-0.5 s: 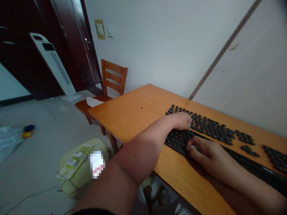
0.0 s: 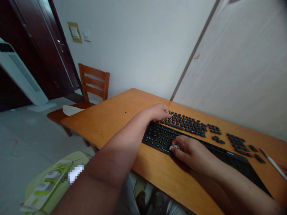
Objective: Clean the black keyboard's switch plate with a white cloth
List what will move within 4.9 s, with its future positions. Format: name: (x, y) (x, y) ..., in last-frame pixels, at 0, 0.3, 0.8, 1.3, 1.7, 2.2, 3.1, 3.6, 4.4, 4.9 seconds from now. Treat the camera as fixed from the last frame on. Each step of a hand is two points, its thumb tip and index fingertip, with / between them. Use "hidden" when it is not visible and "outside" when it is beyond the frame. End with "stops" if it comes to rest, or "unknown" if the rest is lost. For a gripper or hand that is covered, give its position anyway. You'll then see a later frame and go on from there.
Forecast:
small crumpled white cloth: (174, 148) (173, 147) (169, 144) (159, 141) (154, 138) (152, 141) (146, 140) (153, 143) (159, 145) (170, 151)
left hand: (169, 119)/(166, 120) (159, 120)/(158, 120) (154, 125)/(156, 125) stops
right hand: (174, 149)/(174, 150) (173, 148)/(173, 150) (169, 145)/(170, 147) (160, 142)/(160, 143) (154, 140)/(154, 140) (155, 142)/(153, 144) (151, 141)/(145, 141) (160, 145)/(154, 147) (166, 147)/(161, 150) (178, 153)/(169, 155)

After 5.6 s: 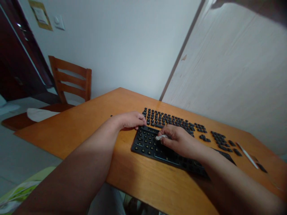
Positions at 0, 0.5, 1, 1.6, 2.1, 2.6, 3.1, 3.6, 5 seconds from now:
small crumpled white cloth: (160, 137) (145, 126) (148, 127) (145, 127) (147, 130) (160, 134) (173, 137) (182, 136) (200, 139)
left hand: (142, 126)/(145, 127) (141, 126)/(142, 127) (143, 126)/(144, 127) (142, 126)/(143, 127) (143, 126)/(144, 127) (143, 126)/(143, 126) (144, 126)/(143, 126) (158, 124)/(156, 125) (164, 133)/(162, 133)
right hand: (163, 139)/(160, 139) (150, 127)/(144, 127) (153, 128)/(147, 128) (151, 130)/(145, 129) (151, 131)/(147, 132) (165, 135)/(159, 136) (178, 138)/(173, 137) (185, 137)/(182, 137) (203, 140)/(200, 140)

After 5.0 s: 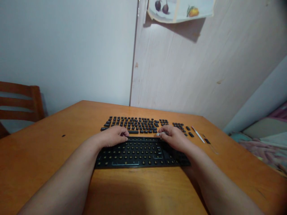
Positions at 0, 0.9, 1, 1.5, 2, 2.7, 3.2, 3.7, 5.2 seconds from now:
small crumpled white cloth: (159, 134) (168, 138) (165, 139) (159, 138) (161, 144) (168, 163) (172, 137) (173, 142) (176, 164)
right hand: (161, 135)/(159, 136) (171, 139)/(170, 141) (169, 140)/(168, 141) (163, 138)/(160, 138) (166, 146)/(162, 146) (176, 166)/(171, 168) (176, 138)/(172, 137) (177, 145)/(172, 144) (180, 166)/(176, 167)

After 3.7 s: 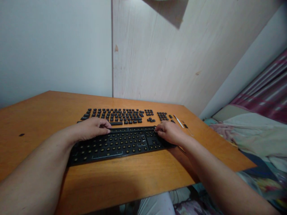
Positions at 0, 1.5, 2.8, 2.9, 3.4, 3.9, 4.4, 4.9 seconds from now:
small crumpled white cloth: (156, 130) (158, 149) (174, 138) (172, 135) (166, 126) (154, 127) (166, 127) (159, 129)
right hand: (160, 132)/(156, 132) (162, 151)/(158, 151) (176, 139)/(174, 140) (174, 136)/(172, 136) (168, 127)/(166, 127) (156, 127)/(155, 128) (168, 128)/(166, 129) (161, 130)/(160, 130)

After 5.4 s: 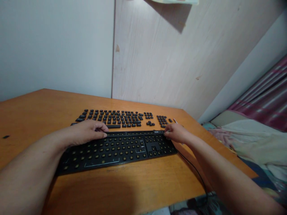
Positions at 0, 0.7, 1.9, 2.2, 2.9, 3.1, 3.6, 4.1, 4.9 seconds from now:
small crumpled white cloth: (165, 133) (153, 132) (123, 137) (116, 136) (93, 139) (85, 139) (69, 142) (75, 139) (91, 135)
left hand: (107, 136)/(107, 136) (106, 136)/(107, 136) (97, 121)/(96, 127) (92, 124)/(90, 129) unknown
right hand: (167, 134)/(166, 134) (155, 134)/(154, 135) (124, 136)/(125, 137) (117, 136)/(117, 138) (95, 138)/(96, 139) (89, 138)/(88, 140) (72, 139)/(71, 142) (78, 138)/(77, 140) (94, 134)/(94, 135)

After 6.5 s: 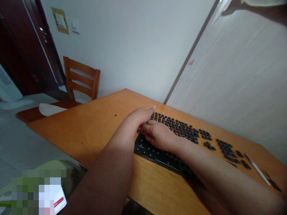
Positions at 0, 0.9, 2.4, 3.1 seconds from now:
small crumpled white cloth: (143, 132) (155, 139) (186, 151) (197, 154)
left hand: (156, 108)/(148, 119) (157, 109)/(149, 121) (160, 115)/(149, 122) (159, 116)/(148, 123)
right hand: (147, 135)/(141, 133) (161, 141)/(158, 143) (193, 155)/(188, 156) (204, 160)/(199, 160)

